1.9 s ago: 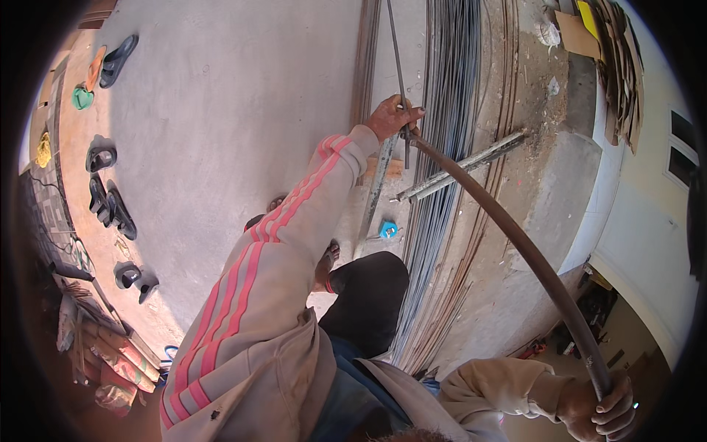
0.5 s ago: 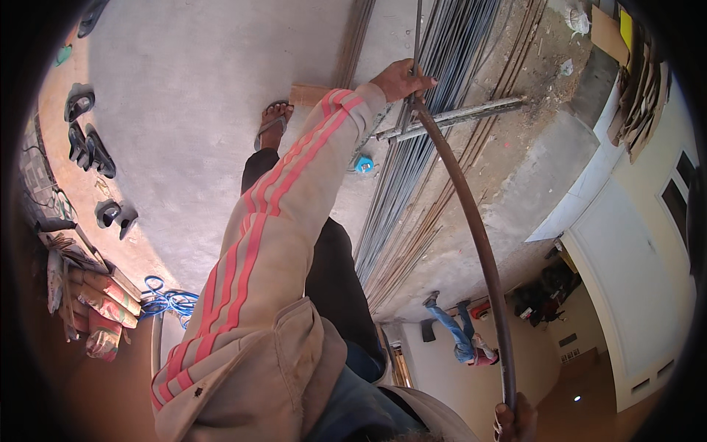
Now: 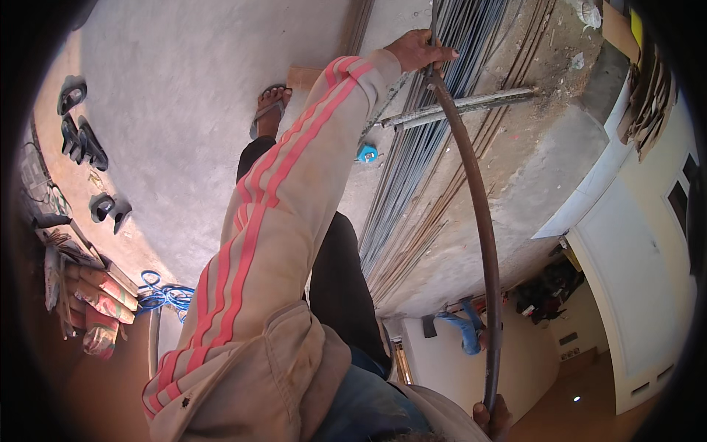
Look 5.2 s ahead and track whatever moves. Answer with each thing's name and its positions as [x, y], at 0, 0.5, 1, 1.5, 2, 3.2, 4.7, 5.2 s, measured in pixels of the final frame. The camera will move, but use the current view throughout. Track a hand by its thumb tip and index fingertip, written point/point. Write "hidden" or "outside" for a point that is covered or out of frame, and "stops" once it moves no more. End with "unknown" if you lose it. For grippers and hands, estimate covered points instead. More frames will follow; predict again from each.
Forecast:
rusty brown rebar bending lever: [482, 210] [449, 210] [456, 220] [460, 225] [455, 226] [403, 196] [374, 180] [367, 180]
grey pipe bender with blue jaw: [381, 110] [364, 126] [376, 126] [374, 129] [380, 128] [371, 126] [372, 136] [368, 134]
thin steel rebar rod: [435, 13] [428, 22] [437, 18] [436, 20] [439, 25] [421, 36] hidden hidden
left hand: [459, 55]/[440, 56] [453, 55]/[436, 53] [459, 67]/[442, 63] [458, 69]/[441, 64] [462, 73]/[442, 65] [445, 52]/[431, 53] [433, 47]/[421, 54] [420, 39]/[413, 49]
right hand: [482, 404]/[477, 415] [424, 374]/[432, 380] [442, 394]/[433, 404] [452, 396]/[446, 407] [450, 393]/[443, 403] [390, 349]/[392, 352] [371, 304]/[375, 307] [370, 302]/[374, 304]

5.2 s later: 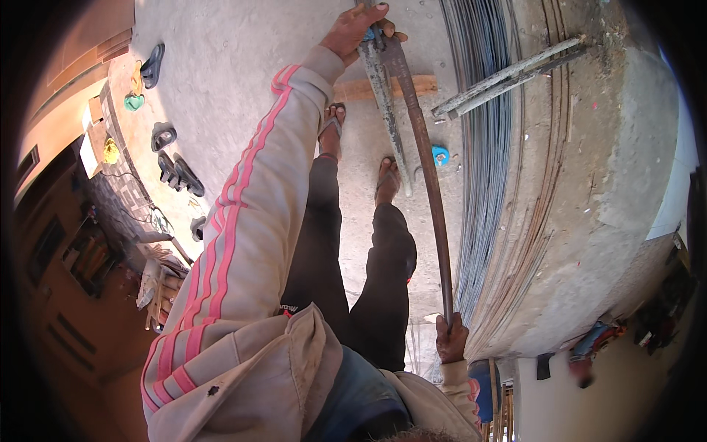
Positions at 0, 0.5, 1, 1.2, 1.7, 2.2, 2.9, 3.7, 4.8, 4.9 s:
rusty brown rebar bending lever: [432, 177] [420, 163] [402, 149] [388, 145] [370, 149] [461, 160] [512, 176] stops
grey pipe bender with blue jaw: [387, 110] [385, 101] [385, 100] [395, 118] [385, 118] [369, 126] [375, 122] [397, 138] [408, 174] [410, 172]
thin steel rebar rod: hidden hidden outside outside outside outside outside [292, 4] [377, 42] outside
left hand: [381, 5]/[386, 18] [369, 2]/[375, 19] outside/[365, 9] outside/[353, 9] outside/[335, 15] [300, 29]/[304, 36] [298, 9]/[322, 25] [290, 65]/[296, 83] [361, 73]/[363, 70] [363, 77]/[364, 75]
right hand: [438, 317]/[445, 322] [429, 294]/[439, 303] [424, 258]/[433, 268] [413, 248]/[420, 255] [393, 250]/[399, 253] [414, 273]/[415, 284] [456, 219]/[467, 220] [443, 155]/[443, 144] [409, 235]/[416, 238] [407, 234]/[413, 238]

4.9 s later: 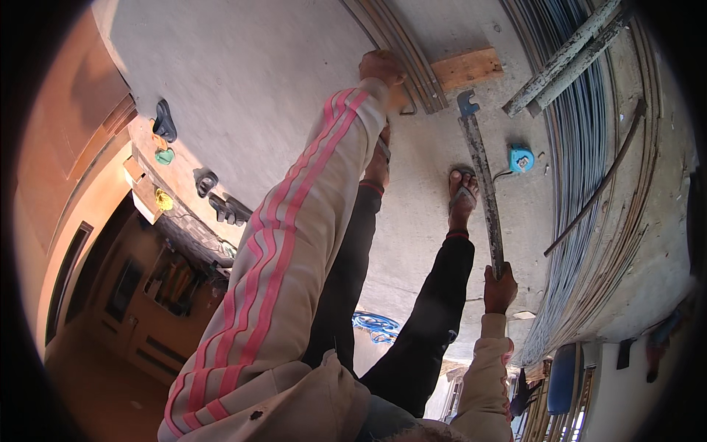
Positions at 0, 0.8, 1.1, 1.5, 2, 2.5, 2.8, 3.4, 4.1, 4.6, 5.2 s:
rusty brown rebar bending lever: [606, 179] [606, 179] [606, 179] [606, 179] [606, 179] [606, 179] [606, 179] [606, 179] [606, 179] [606, 179] [586, 178]
grey pipe bender with blue jaw: [486, 182] [452, 223] [467, 190] [515, 213] [480, 225] [461, 217] [443, 211] [446, 206] [428, 163] [433, 165] [446, 175]
thin steel rebar rod: [374, 28] outside hidden hidden hidden hidden hidden hidden outside outside outside
left hand: [397, 68]/[397, 64] [403, 24]/[421, 30] unknown
right hand: [489, 266]/[496, 268] [456, 295]/[466, 306] [450, 290]/[458, 296] [452, 248]/[466, 241] [464, 227]/[476, 218] [471, 215]/[477, 220] [469, 212]/[480, 221] [468, 220]/[479, 225] [457, 192]/[465, 186] [448, 183]/[460, 173] [538, 235]/[536, 236]

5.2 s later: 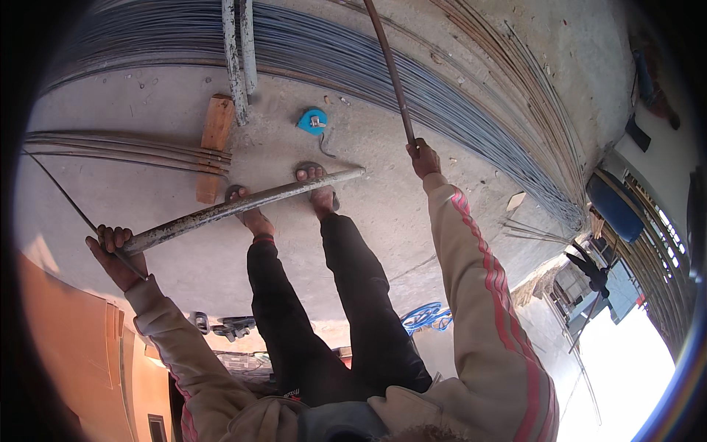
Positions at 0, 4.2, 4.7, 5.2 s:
rusty brown rebar bending lever: [390, 64] hidden [52, 328] [188, 330]
grey pipe bender with blue jaw: [243, 203] [201, 199] [211, 179] [194, 196]
thin steel rebar rod: [64, 193] [88, 189] [93, 168] [90, 175]
left hand: [88, 237]/[103, 235] [99, 170]/[123, 155] [104, 149]/[128, 137] [108, 160]/[131, 148]

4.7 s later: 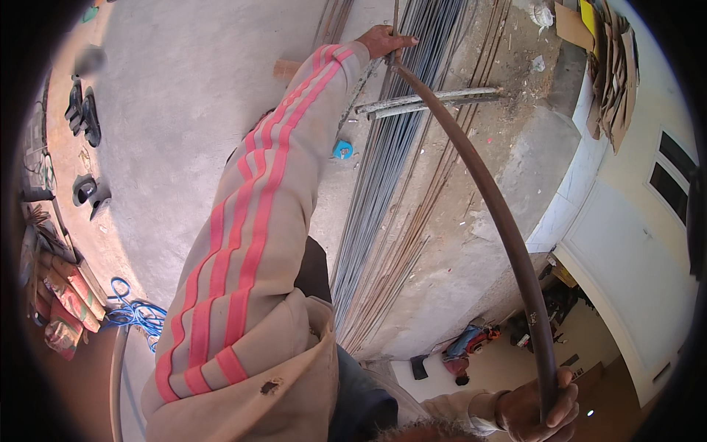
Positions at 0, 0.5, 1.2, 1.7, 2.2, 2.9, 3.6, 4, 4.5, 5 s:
rusty brown rebar bending lever: [499, 210] [480, 202] [438, 212] [392, 192] [382, 184] [378, 183] [361, 178] [343, 176] [318, 155] [307, 142]
grey pipe bender with blue jaw: [352, 105] [351, 95] [338, 103] [334, 107] [337, 112] [334, 109] [332, 112] [331, 112] [329, 124] [330, 129]
thin steel rebar rod: [397, 13] [390, 4] [384, 23] [379, 30] [379, 26] [379, 20] hidden hidden hidden outside
left hand: [415, 45]/[397, 47] [410, 49]/[394, 53] [405, 46]/[390, 52] [398, 37]/[385, 44] [402, 33]/[389, 42] [394, 37]/[385, 42] [387, 31]/[375, 41] [372, 29]/[365, 37] [361, 12]/[353, 25] [365, 3]/[356, 17]
right hand: outside/[555, 432] [539, 412]/[541, 411] [450, 432]/[452, 427] [372, 365]/[380, 371] [372, 348]/[372, 351] [366, 349]/[371, 352] [352, 334]/[355, 342] [333, 307]/[337, 315] [306, 264]/[311, 273] [301, 236]/[305, 243]

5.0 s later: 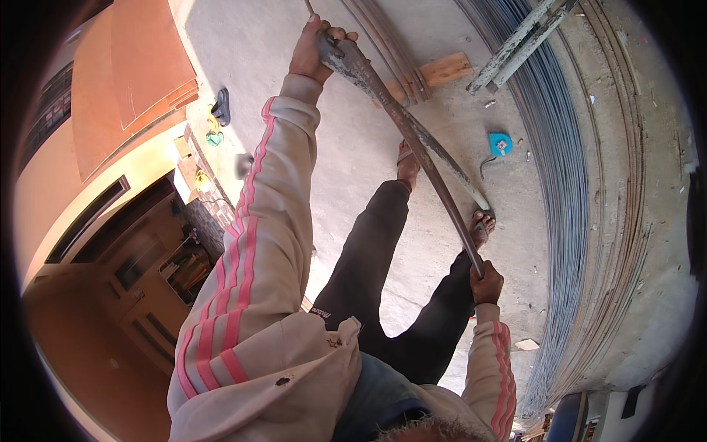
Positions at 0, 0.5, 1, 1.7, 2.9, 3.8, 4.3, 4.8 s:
rusty brown rebar bending lever: [425, 160] [413, 146] [446, 138] [595, 162] [579, 136] stops
grey pipe bender with blue jaw: [425, 138] [417, 129] [410, 106] [445, 104] [367, 130] [494, 188] [482, 76] [483, 60]
thin steel rebar rod: [309, 8] [311, 5] outside outside [150, 55] [332, 54] [317, 29] [317, 29]
left hand: [312, 14]/[328, 27] [304, 17]/[320, 32] outside/[357, 9] outside [277, 64]/[293, 80] [396, 103]/[397, 108] [395, 48]/[389, 46] [387, 33]/[386, 32]
right hand: [473, 265]/[480, 272] [472, 244]/[478, 247] [476, 259]/[481, 270] [556, 248]/[555, 257] [416, 153]/[424, 153] [488, 193]/[496, 189] [489, 146]/[504, 143] [494, 134]/[514, 132]

